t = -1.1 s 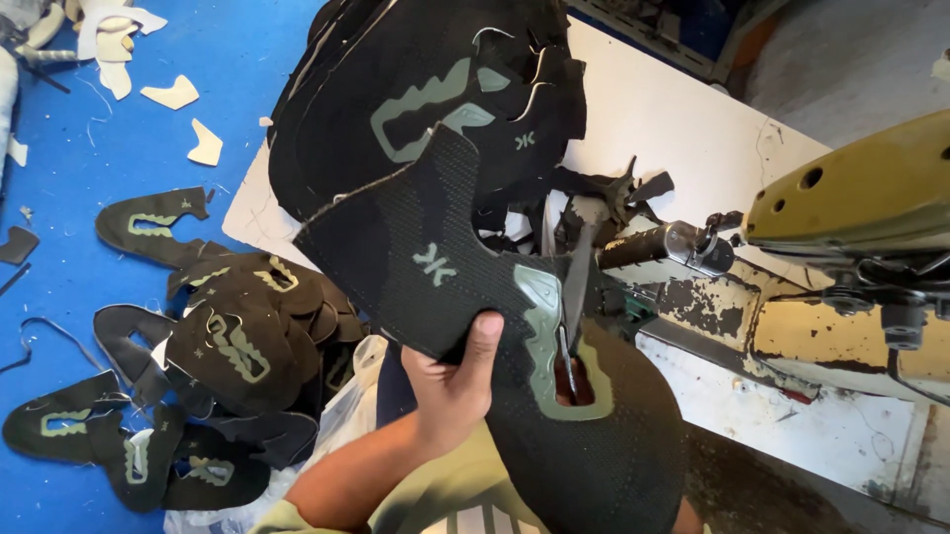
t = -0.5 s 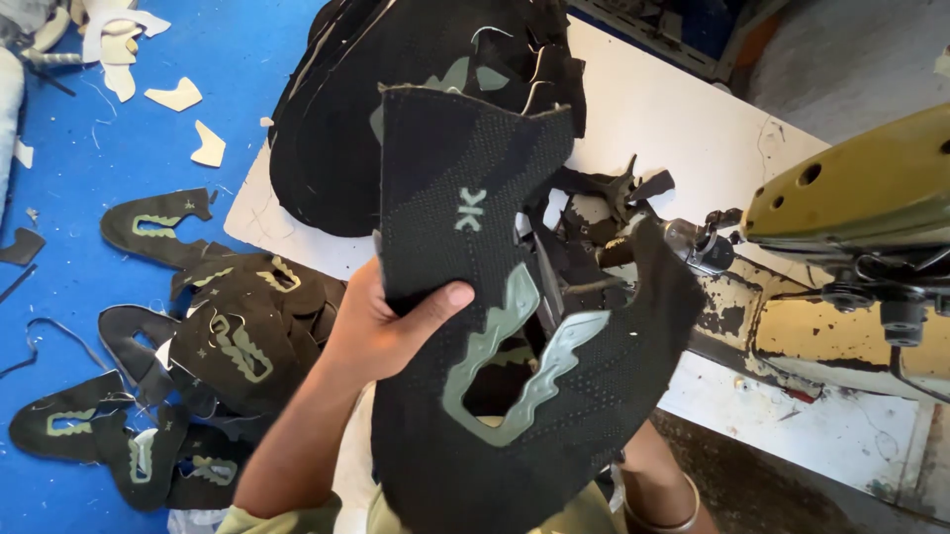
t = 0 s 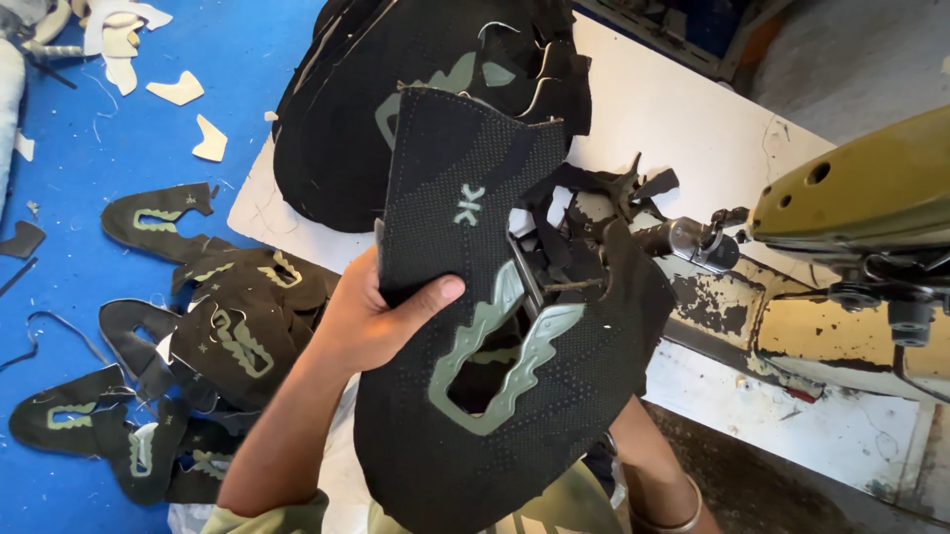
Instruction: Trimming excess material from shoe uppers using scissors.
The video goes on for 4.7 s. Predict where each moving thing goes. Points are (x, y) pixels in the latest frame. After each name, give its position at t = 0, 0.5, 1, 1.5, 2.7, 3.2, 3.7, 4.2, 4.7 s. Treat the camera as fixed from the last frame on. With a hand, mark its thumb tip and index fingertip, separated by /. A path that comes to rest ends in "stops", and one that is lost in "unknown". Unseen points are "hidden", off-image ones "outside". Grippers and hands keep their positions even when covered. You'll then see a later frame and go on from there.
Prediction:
black shoe upper with green trim: (497, 344) (489, 346) (140, 384) (222, 352) stops
black shoe upper with green trim: (401, 77) (401, 77) (401, 77) (366, 139) (274, 287) (411, 231) (420, 234) (428, 231) (409, 236)
metal scissors: (527, 282) (519, 275) (491, 376) (548, 335) (618, 344) (562, 415) (545, 319) (552, 306) (540, 308)
left hand: (454, 288)/(454, 268) (441, 302)/(437, 283) (83, 391)/(27, 357) (396, 173)/(291, 162) (383, 267)/(382, 228) (470, 316)/(459, 279) (479, 328)/(474, 304) (485, 325)/(479, 297) (447, 307)/(446, 279)
right hand: (507, 385)/(494, 352) (477, 348)/(469, 307) (504, 445)/(524, 416) (541, 382)/(540, 392) (577, 365)/(576, 364) (530, 427)/(514, 373) (528, 424)/(512, 384) (527, 464)/(513, 423) (540, 429)/(532, 389)

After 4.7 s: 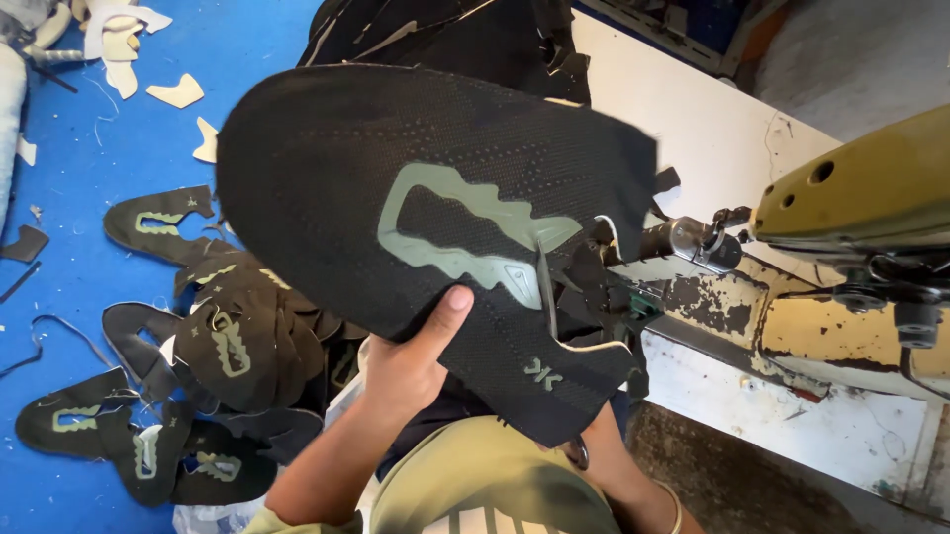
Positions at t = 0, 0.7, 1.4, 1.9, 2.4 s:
black shoe upper with green trim: (433, 225) (456, 240) (481, 238) (484, 243) (489, 241)
metal scissors: (548, 304) (565, 354) (555, 380) (548, 373) (550, 370)
left hand: (459, 301)/(457, 274) (481, 319)/(483, 293) (463, 306)/(459, 252) (469, 308)/(466, 251) (469, 300)/(458, 237)
right hand: (548, 424)/(540, 384) (534, 381)/(511, 370) (544, 445)/(541, 426) (548, 447)/(536, 423) (537, 441)/(555, 447)

